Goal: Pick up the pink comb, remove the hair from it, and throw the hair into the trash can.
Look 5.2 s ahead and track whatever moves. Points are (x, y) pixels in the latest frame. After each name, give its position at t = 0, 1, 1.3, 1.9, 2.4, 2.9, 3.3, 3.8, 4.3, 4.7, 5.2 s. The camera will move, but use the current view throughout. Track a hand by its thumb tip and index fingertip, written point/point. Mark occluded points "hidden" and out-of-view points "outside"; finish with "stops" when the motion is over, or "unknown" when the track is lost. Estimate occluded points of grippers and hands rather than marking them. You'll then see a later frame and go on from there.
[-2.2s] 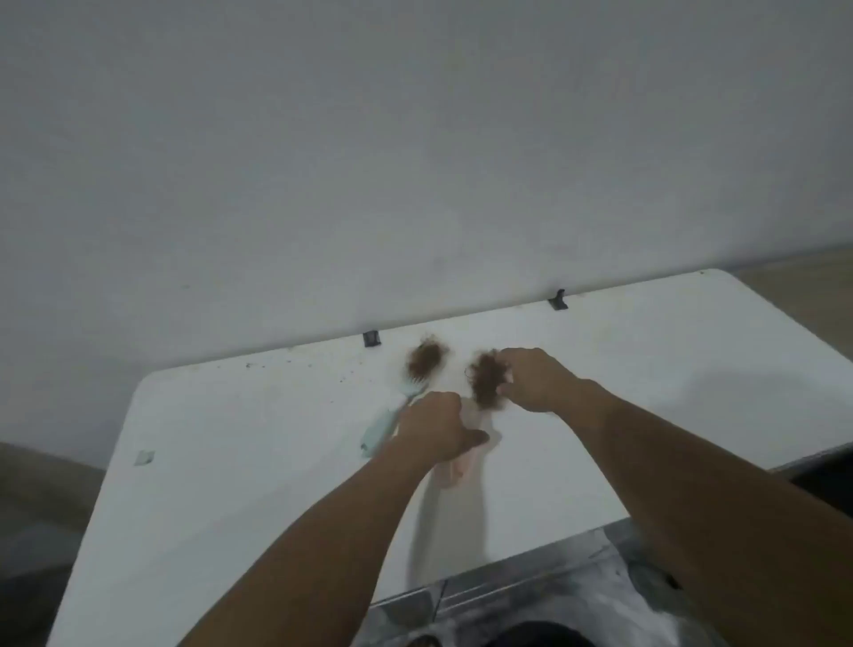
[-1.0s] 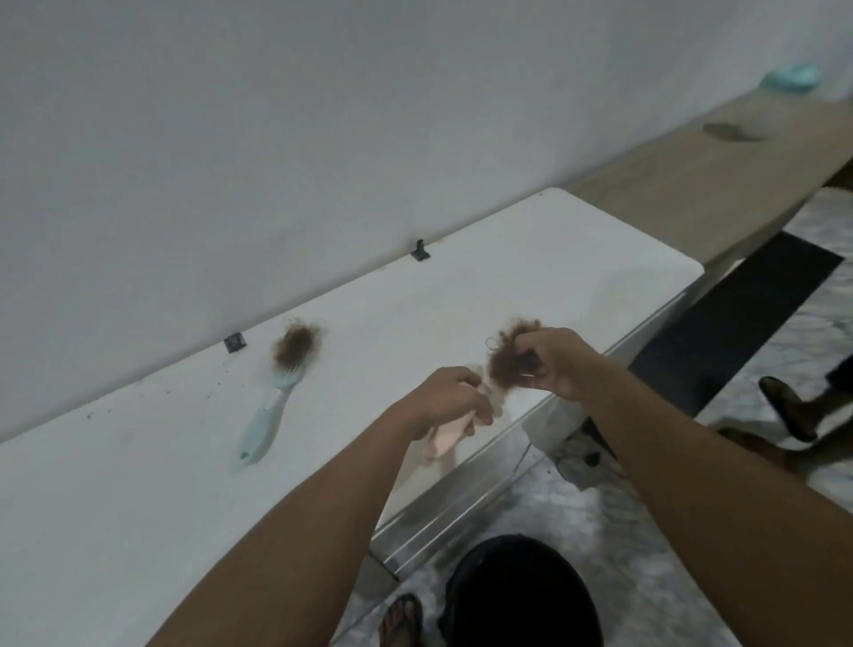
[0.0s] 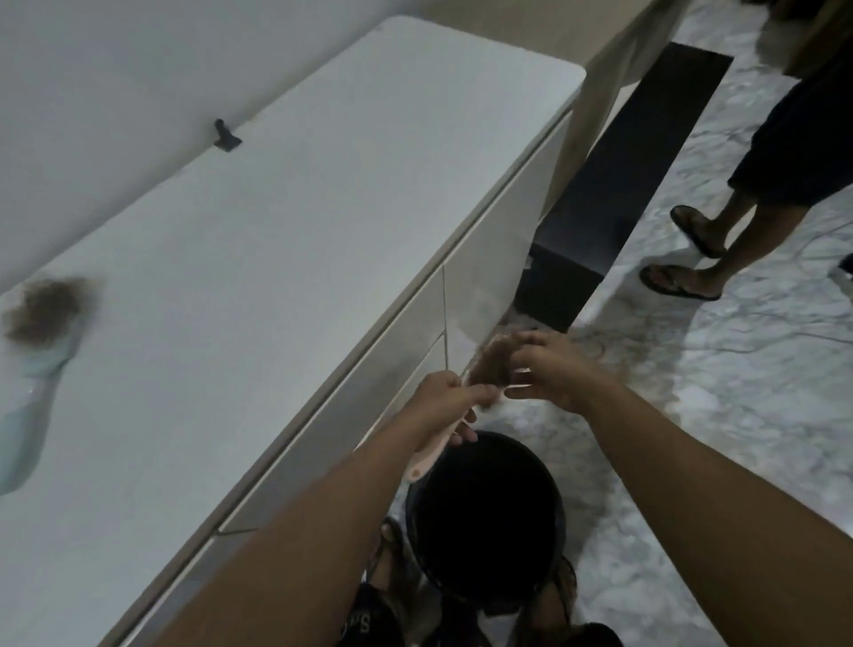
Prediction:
pink comb: (462, 407) (468, 532) (468, 575) (456, 570) (447, 575) (449, 575) (449, 582) (450, 561) (449, 554) stops
brown hair clump: (496, 358) (503, 501) (501, 551) (487, 570) (479, 562) (479, 553) (476, 561) (478, 558) (487, 550) (481, 557) (483, 557)
left hand: (499, 389)/(474, 399) (489, 521)/(483, 537) (484, 565)/(471, 581) (465, 569)/(458, 584) (467, 575)/(460, 586) (472, 578)/(462, 588) (465, 564)/(451, 592) (459, 560)/(452, 579) (453, 557)/(450, 575) (461, 568)/(456, 573) (456, 568)/(455, 570)
right hand: (508, 366)/(502, 342) (522, 510)/(519, 488) (515, 548)/(517, 531) (494, 565)/(487, 551) (493, 546)/(486, 541) (484, 548)/(483, 522) (484, 550)/(480, 546) (492, 556)/(484, 518) (508, 532)/(500, 525) (494, 545)/(483, 535) (493, 556)/(489, 531)

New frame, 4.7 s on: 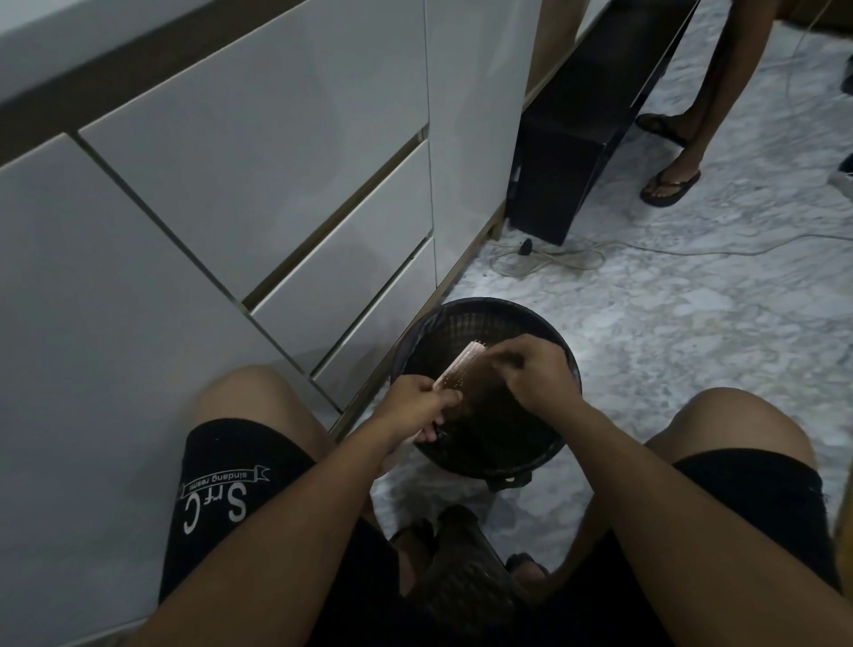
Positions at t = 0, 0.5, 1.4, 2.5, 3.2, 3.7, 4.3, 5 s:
pink comb: (443, 382) (442, 379) (441, 375) (434, 371) (435, 372) (438, 366) (440, 363) (446, 369)
left hand: (457, 394)/(452, 407) (452, 395)/(451, 399) (470, 390)/(456, 384) (455, 377)/(429, 397) (452, 373)/(441, 394) (448, 367)/(448, 389) (448, 364)/(446, 381) (455, 369)/(451, 383)
right hand: (499, 360)/(484, 353) (498, 360)/(491, 342) (485, 375)/(482, 335) (506, 348)/(498, 344) (499, 362)/(491, 353) (474, 373)/(474, 342) (494, 381)/(488, 338) (502, 360)/(503, 361)

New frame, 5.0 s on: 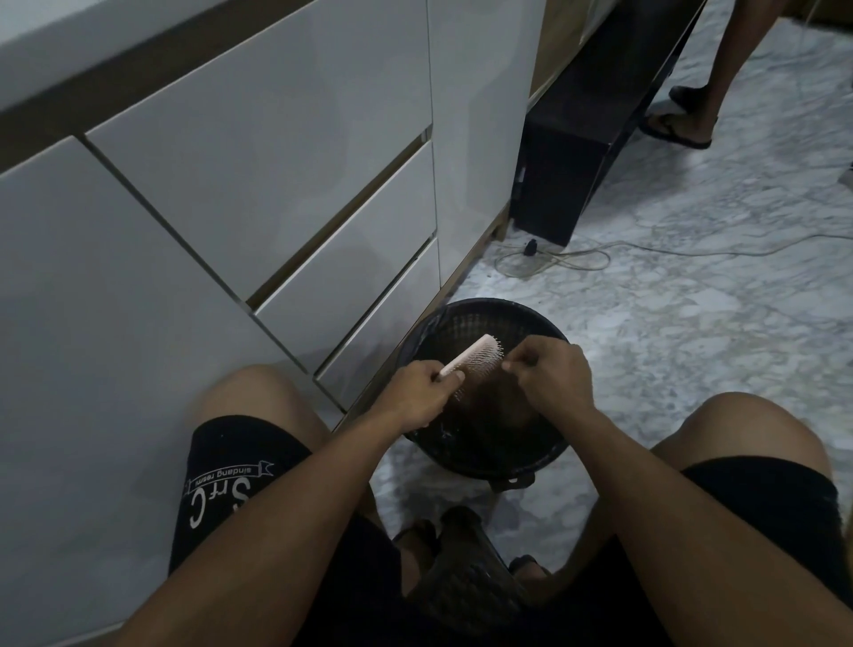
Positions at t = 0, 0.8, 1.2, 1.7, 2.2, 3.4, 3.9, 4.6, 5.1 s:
pink comb: (449, 370) (447, 372) (457, 373) (450, 366) (446, 363) (455, 347) (433, 347) (454, 365) (453, 365)
brown hair clump: (497, 390) (479, 396) (496, 391) (473, 393) (488, 380) (481, 393) (491, 373) (491, 393) (484, 395)
left hand: (458, 369)/(453, 383) (452, 369)/(451, 395) (463, 371)/(461, 395) (450, 360)/(450, 395) (448, 354)/(444, 380) (466, 346)/(450, 363) (444, 342)/(430, 365) (464, 369)/(453, 387) (456, 375)/(451, 388)
right hand: (505, 361)/(506, 361) (497, 369)/(490, 382) (522, 367)/(509, 367) (472, 380)/(467, 373) (482, 385)/(495, 335) (475, 364)/(502, 325) (514, 353)/(507, 363) (500, 355)/(494, 359) (482, 372)/(475, 342)

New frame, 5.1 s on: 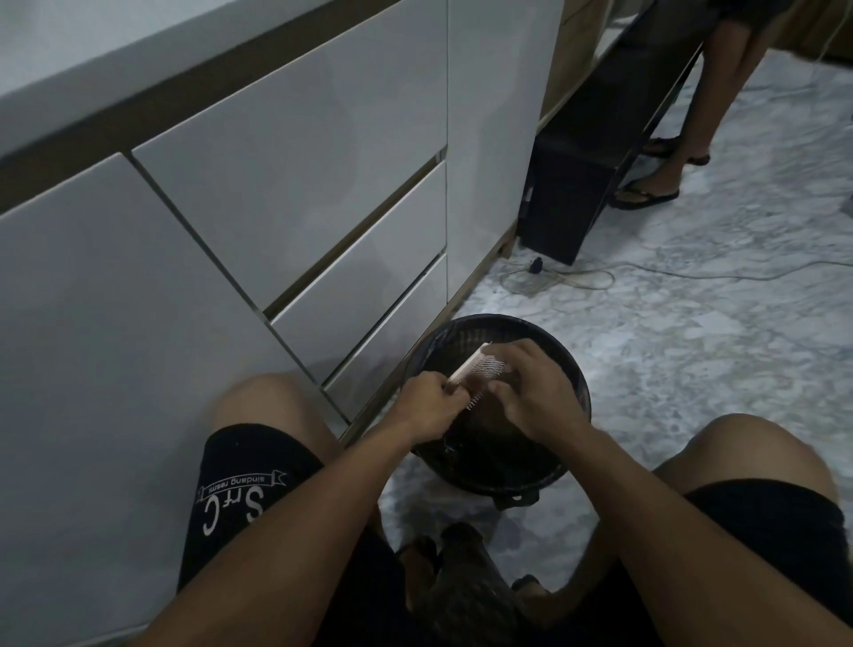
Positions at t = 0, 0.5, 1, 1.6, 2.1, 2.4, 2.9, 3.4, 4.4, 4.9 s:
pink comb: (462, 380) (465, 379) (458, 366) (442, 364) (458, 367) (446, 364) (459, 364) (477, 363) (456, 363) (449, 370)
brown hair clump: (493, 411) (497, 409) (499, 391) (482, 384) (483, 402) (485, 399) (492, 406) (498, 407) (492, 398) (497, 399)
left hand: (465, 390)/(460, 402) (463, 388)/(463, 406) (464, 367)/(459, 387) (452, 361)/(450, 376) (471, 366)/(466, 365) (458, 342)/(449, 367) (457, 355)/(464, 371) (472, 362)/(470, 378) (453, 365)/(460, 360) (451, 375)/(456, 370)
right hand: (491, 387)/(485, 358) (509, 367)/(499, 361) (520, 365)/(510, 358) (494, 374)/(491, 369) (473, 384)/(480, 361) (498, 371)/(498, 382) (504, 380)/(504, 351) (490, 387)/(484, 351) (500, 368)/(493, 377) (516, 376)/(509, 372)

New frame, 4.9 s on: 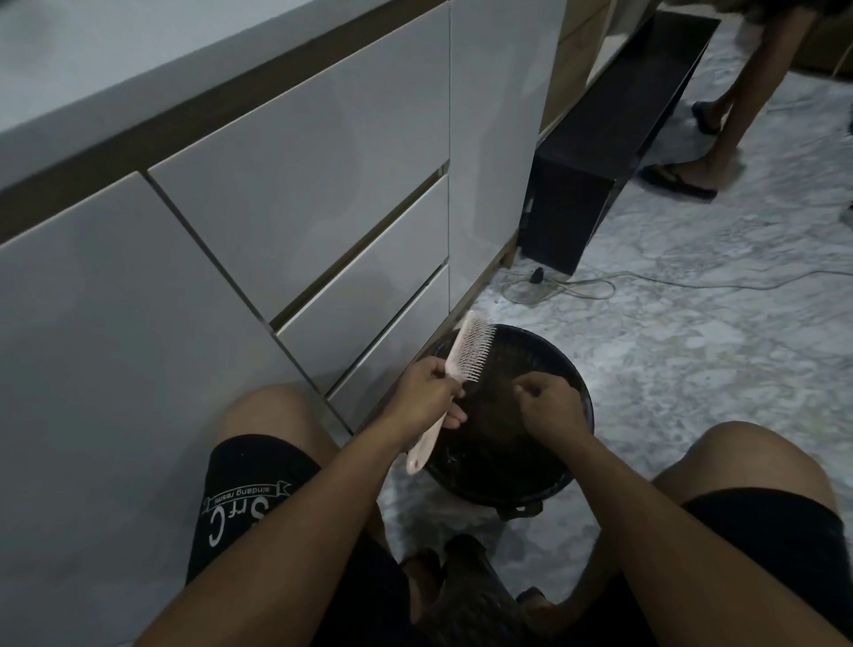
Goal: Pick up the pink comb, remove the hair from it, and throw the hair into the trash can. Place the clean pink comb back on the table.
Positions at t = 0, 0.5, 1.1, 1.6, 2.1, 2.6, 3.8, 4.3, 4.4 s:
pink comb: (452, 380) (448, 389) (459, 398) (470, 401) (470, 404) (473, 400) (450, 275) outside outside
brown hair clump: (500, 410) (495, 421) (498, 431) hidden hidden hidden hidden hidden hidden
left hand: (454, 385)/(459, 380) (452, 389)/(456, 383) (468, 396)/(465, 389) (472, 404)/(481, 400) (471, 409)/(476, 406) (472, 406)/(477, 398) (452, 285)/(437, 275) (297, 21)/outside outside
right hand: (519, 386)/(512, 382) (510, 398)/(503, 388) (514, 395)/(516, 370) (489, 386)/(493, 374) (484, 389)/(474, 382) (515, 358)/(525, 344) (500, 243)/(510, 213) outside outside

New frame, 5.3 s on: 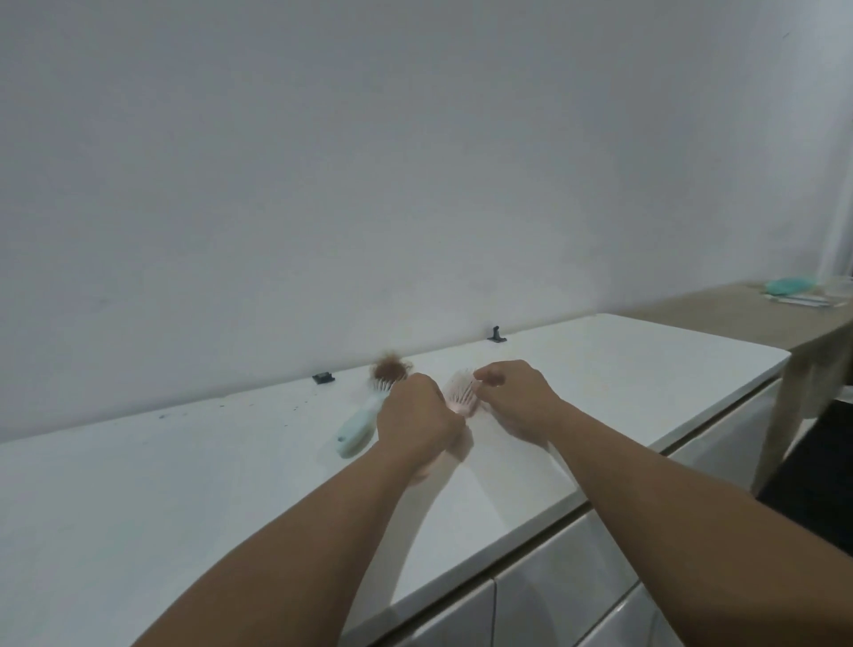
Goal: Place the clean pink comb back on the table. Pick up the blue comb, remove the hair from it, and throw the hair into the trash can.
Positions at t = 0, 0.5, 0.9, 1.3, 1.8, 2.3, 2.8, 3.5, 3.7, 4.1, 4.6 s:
light blue comb: (372, 410) (394, 385) (373, 393) (428, 350) (622, 411) outside outside outside outside outside outside
brown hair clump: (389, 368) (389, 368) (386, 364) (446, 305) (648, 334) (819, 595) outside outside outside outside outside
left hand: (463, 408)/(441, 417) (384, 386)/(371, 376) (362, 412)/(358, 408) (423, 377)/(421, 368) (623, 461)/(617, 403) outside outside outside outside outside outside
right hand: (473, 385)/(473, 376) (468, 373)/(465, 380) (436, 373)/(440, 380) (469, 321)/(476, 309) (679, 353)/(702, 303) outside outside outside outside outside outside

